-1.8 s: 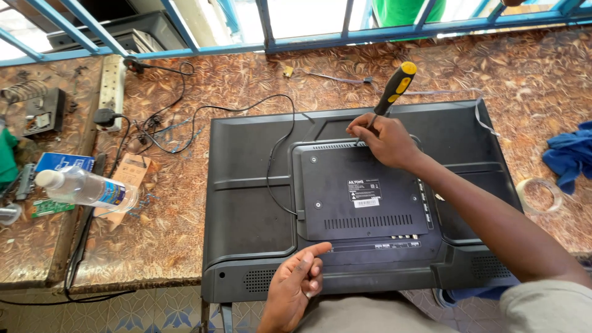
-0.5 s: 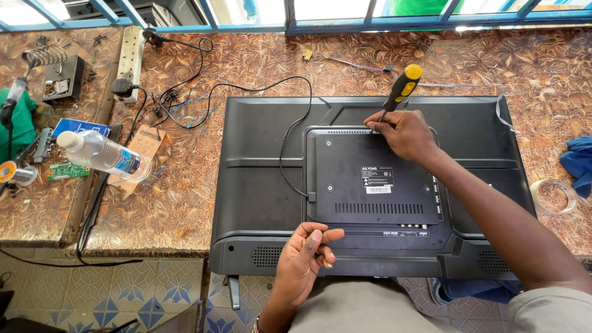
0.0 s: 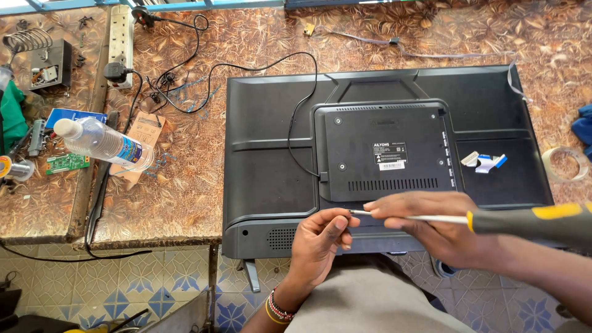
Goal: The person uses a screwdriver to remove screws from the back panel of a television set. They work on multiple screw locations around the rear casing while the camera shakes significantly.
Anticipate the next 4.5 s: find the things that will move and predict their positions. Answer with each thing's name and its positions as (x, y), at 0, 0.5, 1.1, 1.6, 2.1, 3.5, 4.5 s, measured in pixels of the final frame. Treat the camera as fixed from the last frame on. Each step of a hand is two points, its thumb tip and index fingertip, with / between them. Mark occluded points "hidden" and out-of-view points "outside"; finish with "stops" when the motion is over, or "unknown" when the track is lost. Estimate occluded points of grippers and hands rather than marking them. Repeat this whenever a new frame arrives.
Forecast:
yellow and grey screwdriver: (495, 221) (469, 271) (485, 272) (490, 265) (470, 248) (508, 219) (400, 210)
left hand: (342, 219)/(350, 214) (338, 235)/(346, 228) (355, 240)/(361, 231) (362, 234)/(375, 227) (361, 229)/(377, 227) (364, 256)/(371, 231) (328, 270)/(340, 299)
right hand: (396, 220)/(377, 213) (387, 252)/(373, 242) (421, 256)/(389, 245) (416, 252)/(412, 243) (423, 242)/(403, 233) (454, 210)/(450, 204) (358, 221)/(339, 212)

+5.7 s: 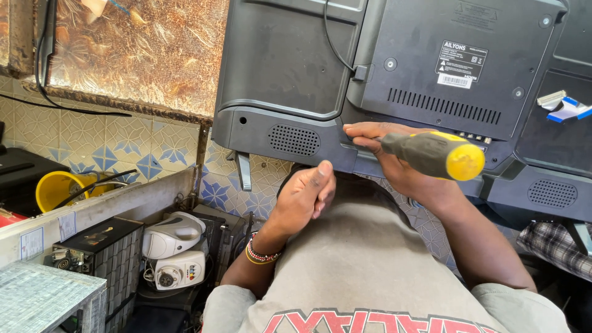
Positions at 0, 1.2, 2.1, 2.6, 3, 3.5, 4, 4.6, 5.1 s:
yellow and grey screwdriver: (421, 151) (553, 146) (552, 245) (535, 245) (566, 216) outside outside outside outside
left hand: (326, 161)/(325, 200) (338, 145)/(349, 118) (383, 137)/(416, 141) (389, 146)/(417, 149) (426, 195)/(436, 177) (415, 197)/(430, 198) (403, 191)/(414, 190) (405, 190)/(418, 189) (404, 201)/(406, 215)
right hand: (360, 138)/(347, 137) (436, 135)/(420, 133) (469, 198)/(451, 183) (453, 195)/(444, 183) (511, 191)/(486, 177) (549, 181)/(541, 174) (545, 174)/(535, 172) (543, 152)/(549, 191) (548, 160)/(540, 162)

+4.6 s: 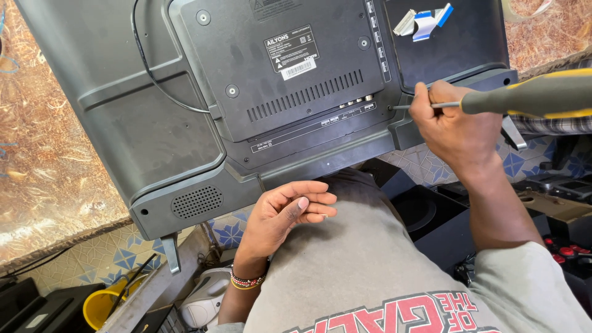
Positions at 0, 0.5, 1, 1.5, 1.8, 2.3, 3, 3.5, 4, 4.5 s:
yellow and grey screwdriver: (495, 101) (500, 112) (487, 109) (489, 98) (474, 117) (523, 168) (446, 208) (439, 204) outside outside
left hand: (307, 200)/(325, 187) (316, 207)/(330, 214) (307, 204)/(329, 192) (301, 196)/(304, 233) (292, 195)/(298, 211) (294, 184)/(304, 187) (290, 190)/(293, 178) (296, 197)/(300, 185) (409, 165)/(413, 154) (456, 127)/(449, 82)
right hand: (421, 85)/(445, 119) (412, 103)/(407, 108) (407, 101)/(408, 107) (412, 110)/(408, 113) (413, 114)/(393, 109) (424, 152)/(403, 141) (364, 208)/(341, 191) (368, 207)/(342, 196) outside outside

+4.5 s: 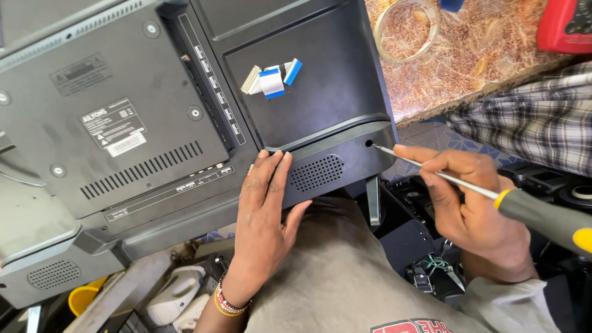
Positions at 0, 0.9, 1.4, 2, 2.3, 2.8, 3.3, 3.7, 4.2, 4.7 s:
yellow and grey screwdriver: (507, 203) (464, 139) (463, 157) (449, 133) (453, 167) (446, 158) (452, 164) (447, 136) (445, 130) (429, 150)
left hand: (308, 197)/(286, 158) (294, 219)/(278, 174) (210, 236)/(218, 211) (209, 242)/(222, 220) (209, 242)/(222, 220) (211, 240)/(223, 219) (207, 243)/(220, 223) stops
right hand: (429, 173)/(435, 162) (382, 136)/(398, 144) (384, 153)/(371, 145) (374, 142)/(376, 134) (375, 154)/(360, 142) (371, 156)/(360, 144) (376, 159)/(365, 139) (369, 140)/(377, 137) (380, 134)/(389, 129) (382, 153)/(374, 132)

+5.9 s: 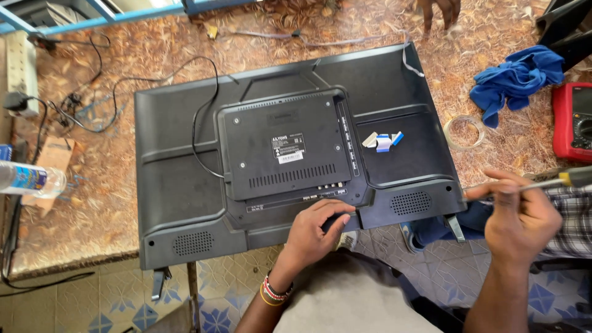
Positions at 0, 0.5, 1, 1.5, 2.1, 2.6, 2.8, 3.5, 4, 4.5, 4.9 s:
yellow and grey screwdriver: (555, 180) (297, 231) (274, 267) (271, 266) (280, 262) (288, 262) (289, 260) (287, 260) (294, 254) (300, 245) (294, 237)
white and blue ribbon cable: (383, 142) (383, 142) (383, 142) (372, 142) (389, 150) (389, 153) (386, 155) (405, 165) (372, 197) (330, 234) (327, 232)
left hand: (347, 215)/(353, 210) (291, 218)/(316, 210) (294, 264)/(306, 259) (295, 262)/(307, 256) (303, 259)/(315, 254) (311, 259)/(321, 254) (313, 258)/(322, 253) (311, 256)/(320, 252) (318, 252)/(325, 244) (330, 244)/(330, 233) (325, 237)/(321, 235)
right hand: (506, 178)/(482, 189) (329, 253)/(328, 248) (381, 158)/(384, 129) (385, 151)/(373, 132) (395, 147)/(382, 137) (419, 141)/(380, 140) (395, 156)/(379, 142) (409, 172)/(387, 149) (372, 206)/(356, 181) (334, 239)/(320, 206) (333, 241)/(320, 217)

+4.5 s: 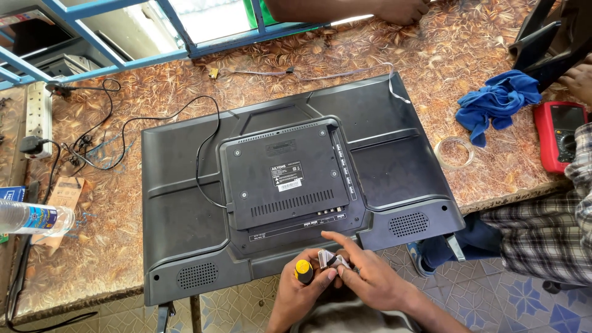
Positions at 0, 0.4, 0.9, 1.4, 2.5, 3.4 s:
yellow and grey screwdriver: (304, 273) (298, 265) (302, 266) (304, 269) (303, 270) (291, 273)
left hand: (333, 271)/(333, 260) (328, 264)/(324, 262) (336, 266)/(328, 265) (337, 269)/(334, 263) (330, 268)/(330, 263) (324, 270)/(315, 254)
right hand: (337, 266)/(322, 233) (336, 268)/(323, 244) (341, 261)/(332, 253) (341, 268)/(334, 256) (334, 277)/(334, 263) (339, 274)/(339, 267)

